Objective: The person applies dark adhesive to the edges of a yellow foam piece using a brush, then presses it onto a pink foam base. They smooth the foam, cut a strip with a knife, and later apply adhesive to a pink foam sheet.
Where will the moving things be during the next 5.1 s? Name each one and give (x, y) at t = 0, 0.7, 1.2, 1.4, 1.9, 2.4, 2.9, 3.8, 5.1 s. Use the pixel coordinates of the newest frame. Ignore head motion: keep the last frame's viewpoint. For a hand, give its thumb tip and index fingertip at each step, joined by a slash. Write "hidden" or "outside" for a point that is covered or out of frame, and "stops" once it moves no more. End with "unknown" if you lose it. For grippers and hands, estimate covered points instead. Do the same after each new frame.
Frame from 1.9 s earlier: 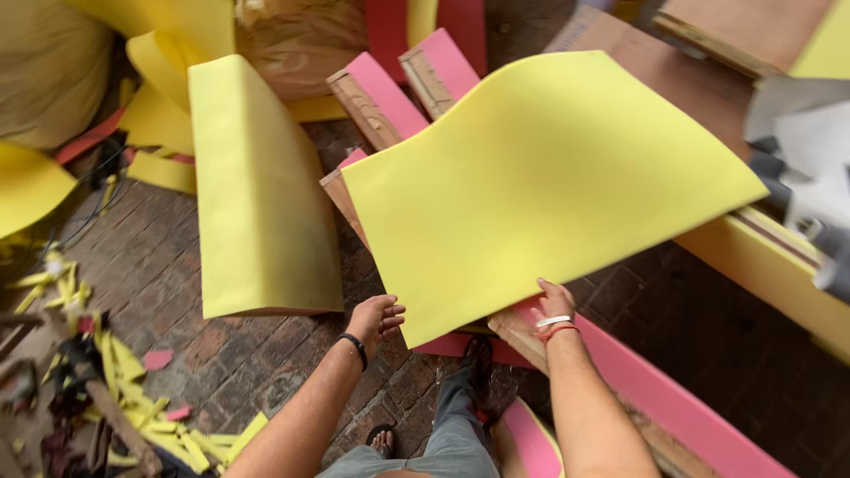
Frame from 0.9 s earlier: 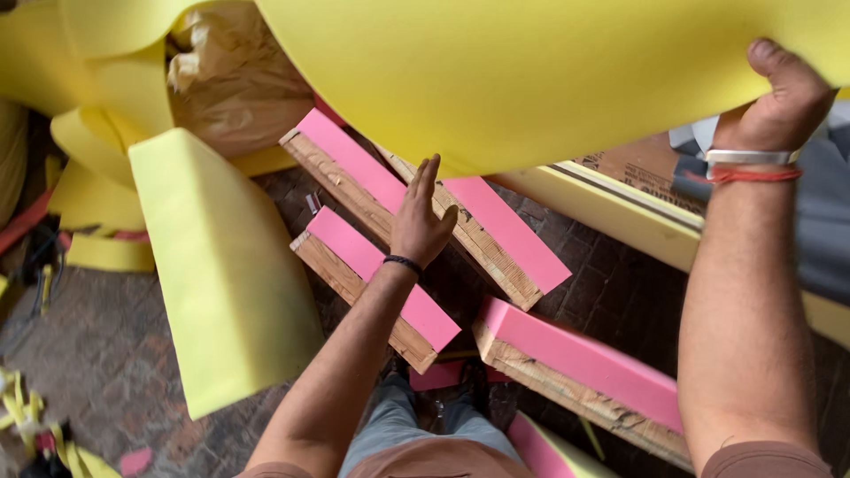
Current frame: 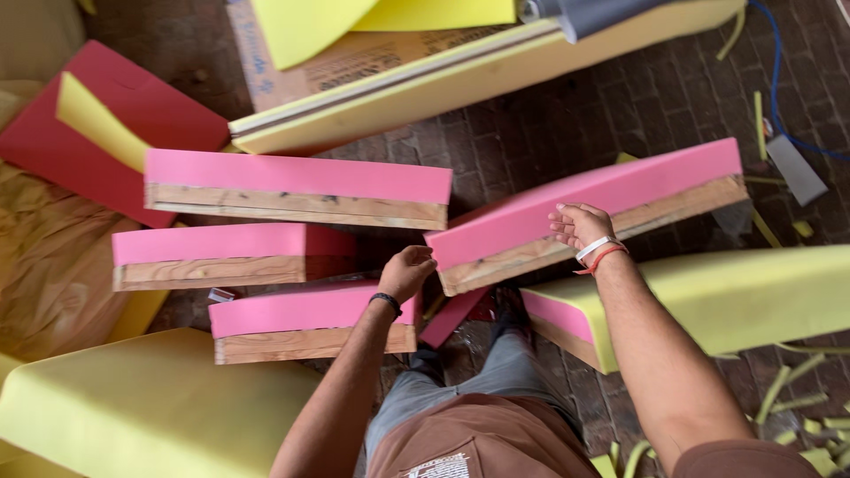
wooden frame topped with pink foam: (591, 212) (586, 201) (583, 199) (602, 180) (628, 120) outside hidden hidden outside
left hand: (434, 262)/(430, 250) (487, 283)/(474, 281) (453, 274)/(416, 280) (460, 284)/(426, 282) (435, 239)/(433, 241) outside outside unknown
right hand: (561, 205)/(560, 207) (602, 213)/(600, 225) (603, 218)/(599, 220) (615, 197)/(613, 200) (711, 95)/(706, 98) unknown

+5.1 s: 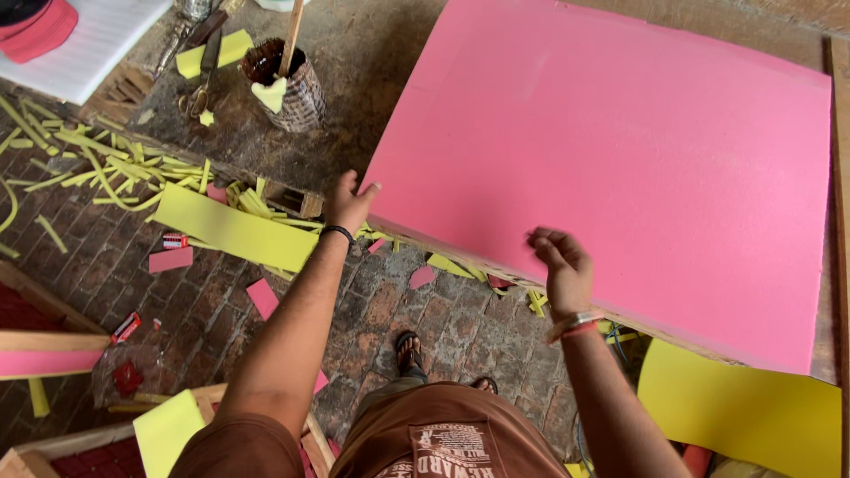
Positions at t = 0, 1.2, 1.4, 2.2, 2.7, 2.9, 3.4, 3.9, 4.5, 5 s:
wooden frame topped with pink foam: (611, 173) (563, 159) (553, 136) (526, 127) (519, 183) (534, 177) (471, 137) (471, 137) (551, 203) (606, 218)
long thin metal blade: hidden hidden hidden hidden hidden (352, 225) (256, 204) (236, 142) (230, 132) (230, 132)
left hand: (380, 185)/(356, 171) (394, 206)/(395, 190) (398, 219)/(401, 182) (404, 194)/(411, 187) (401, 215)/(397, 219) (366, 214)/(362, 216) (252, 199)/(254, 208) (252, 122)/(237, 113) (373, 183)/(364, 203) (425, 183)/(397, 200)
right hand: (545, 239)/(539, 228) (457, 175)/(491, 137) (451, 163)/(480, 126) (365, 252)/(374, 222) (395, 275)/(392, 267) (410, 271)/(407, 267) (365, 193)/(382, 199) (389, 204)/(403, 213) (389, 229)/(397, 234) (562, 300)/(539, 325)

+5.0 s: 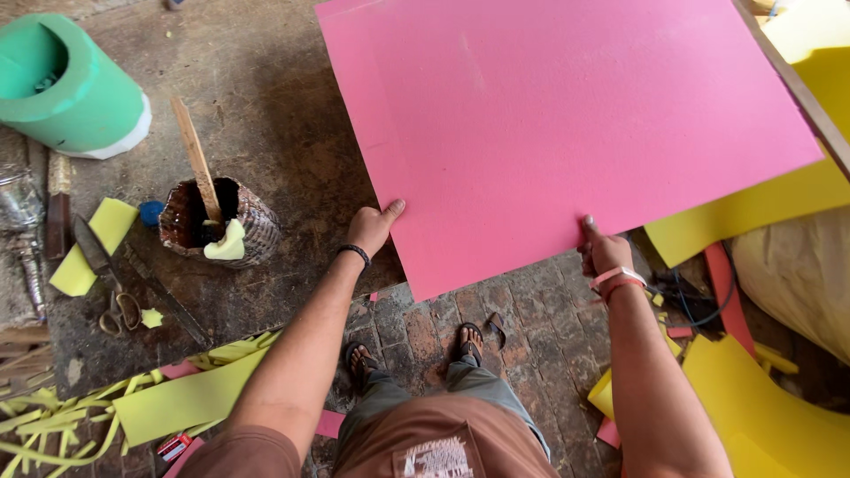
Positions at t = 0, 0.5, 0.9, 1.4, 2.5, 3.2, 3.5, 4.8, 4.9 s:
wooden frame topped with pink foam: (558, 126) (520, 135) (493, 128) stops
glue pot with foam grip: (219, 223) (219, 223) (219, 223) (219, 223) (225, 211) (222, 212) (225, 201) (226, 113) (238, 106)
wooden-handled glue brush: (195, 159) (195, 159) (195, 159) (195, 159) (234, 169) (237, 127) (289, 138) (363, 77) (369, 78)
left hand: (403, 202)/(387, 234) (342, 226)/(334, 259) (333, 234)/(336, 247) (220, 224)/(261, 233) (249, 230)/(274, 257) (244, 235)/(271, 252) (243, 224)/(266, 244) (225, 161)/(259, 180) (235, 155)/(266, 173)
right hand: (588, 214)/(585, 246) (524, 243)/(529, 277) (446, 227)/(451, 232) (331, 222)/(339, 223) (235, 180)/(232, 159) (263, 126)/(274, 120) (318, 123)/(326, 119) (404, 69)/(401, 77) (401, 61)/(398, 68)

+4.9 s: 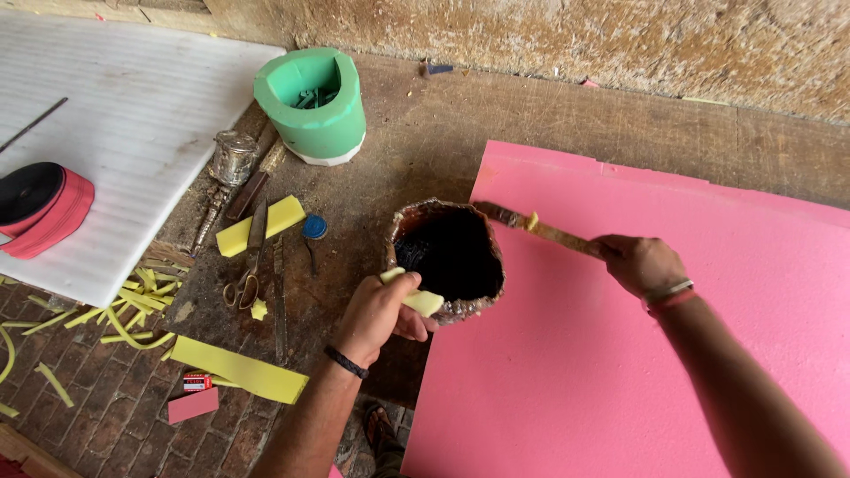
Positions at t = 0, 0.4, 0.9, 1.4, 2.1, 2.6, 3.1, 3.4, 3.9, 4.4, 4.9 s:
glue pot with foam grip: (446, 260) (487, 272) (500, 273) (537, 265) (525, 270) (576, 286) (570, 298) (586, 267) (603, 274) (622, 282) (688, 301)
wooden-handled glue brush: (558, 235) (563, 201) (633, 198) (680, 221) (622, 224) (792, 345) (731, 363) (760, 333) (831, 275) outside (847, 279)
left hand: (411, 274)/(425, 299) (449, 286)/(463, 309) (458, 285)/(471, 311) (497, 272)/(506, 302) (489, 274)/(491, 309) (560, 284)/(541, 334) (549, 298)/(536, 344) (540, 263)/(542, 303) (553, 273)/(559, 310) (569, 288)/(575, 319) (619, 296)/(622, 337)
right hand: (600, 238)/(591, 239) (599, 210)/(594, 206) (668, 225)/(669, 222) (707, 260)/(704, 255) (658, 260)/(655, 251) outside (831, 412)/(812, 402) (841, 403)/(809, 399) (840, 318)/(833, 297) outside outside

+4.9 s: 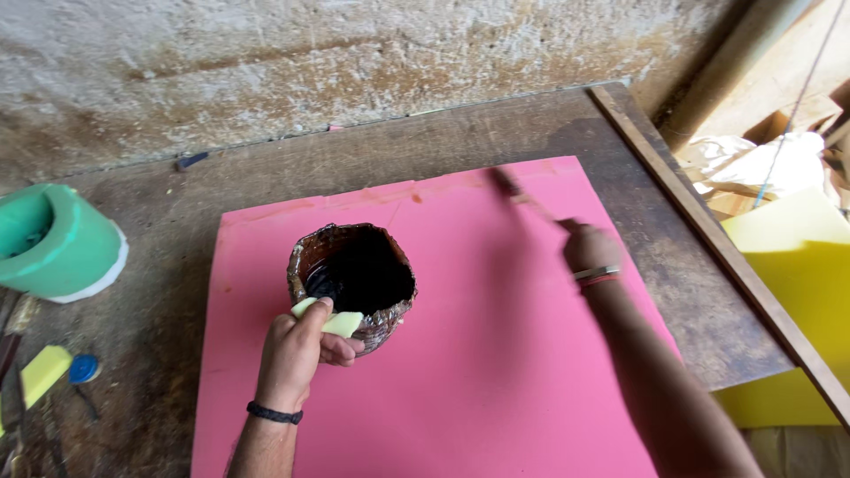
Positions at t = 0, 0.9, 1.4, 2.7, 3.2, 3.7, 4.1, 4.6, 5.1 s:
glue pot with foam grip: (352, 285) (375, 292) (385, 279) (236, 409) (212, 421) (169, 469) (165, 469) outside outside
wooden-handled glue brush: (534, 207) (527, 219) (486, 205) (364, 304) (391, 293) (287, 271) (287, 253) (291, 311) (316, 401)
left hand: (322, 302)/(344, 335) (343, 305)/(359, 328) (351, 295)/(369, 316) (220, 429)/outside (177, 457)/(205, 477) outside outside outside outside
right hand: (585, 227)/(576, 225) (589, 242)/(584, 235) (524, 234)/(512, 224) (403, 276)/(401, 271) (435, 273)/(436, 275) (323, 268)/(322, 266) (321, 261)/(330, 255) (321, 301)/(322, 304) (366, 368)/(354, 366)

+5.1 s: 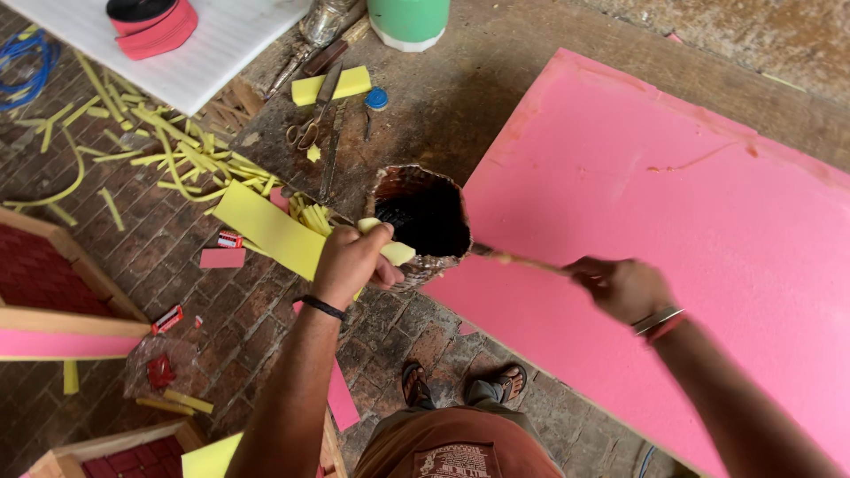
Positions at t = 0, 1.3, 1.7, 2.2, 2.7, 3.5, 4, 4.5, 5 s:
glue pot with foam grip: (417, 223) (391, 252) (369, 267) (351, 263) (428, 264) (635, 289) (615, 282) stops
wooden-handled glue brush: (529, 263) (536, 223) (488, 270) (478, 310) (489, 361) (550, 424) (790, 441) (743, 330) (711, 373)
left hand: (386, 227)/(390, 263) (358, 255)/(371, 287) (329, 273)/(346, 294) (317, 254)/(330, 283) (397, 240)/(398, 275) (605, 257)/(582, 293) (583, 253)/(563, 290) (519, 295)/(514, 330) (551, 344)/(543, 374)
right hand: (593, 272)/(582, 263) (567, 241)/(562, 237) (537, 268)/(531, 263) (524, 337)/(523, 331) (512, 412)/(516, 409) outside/(558, 476) outside (810, 397)/(798, 380) (736, 450)/(745, 441)

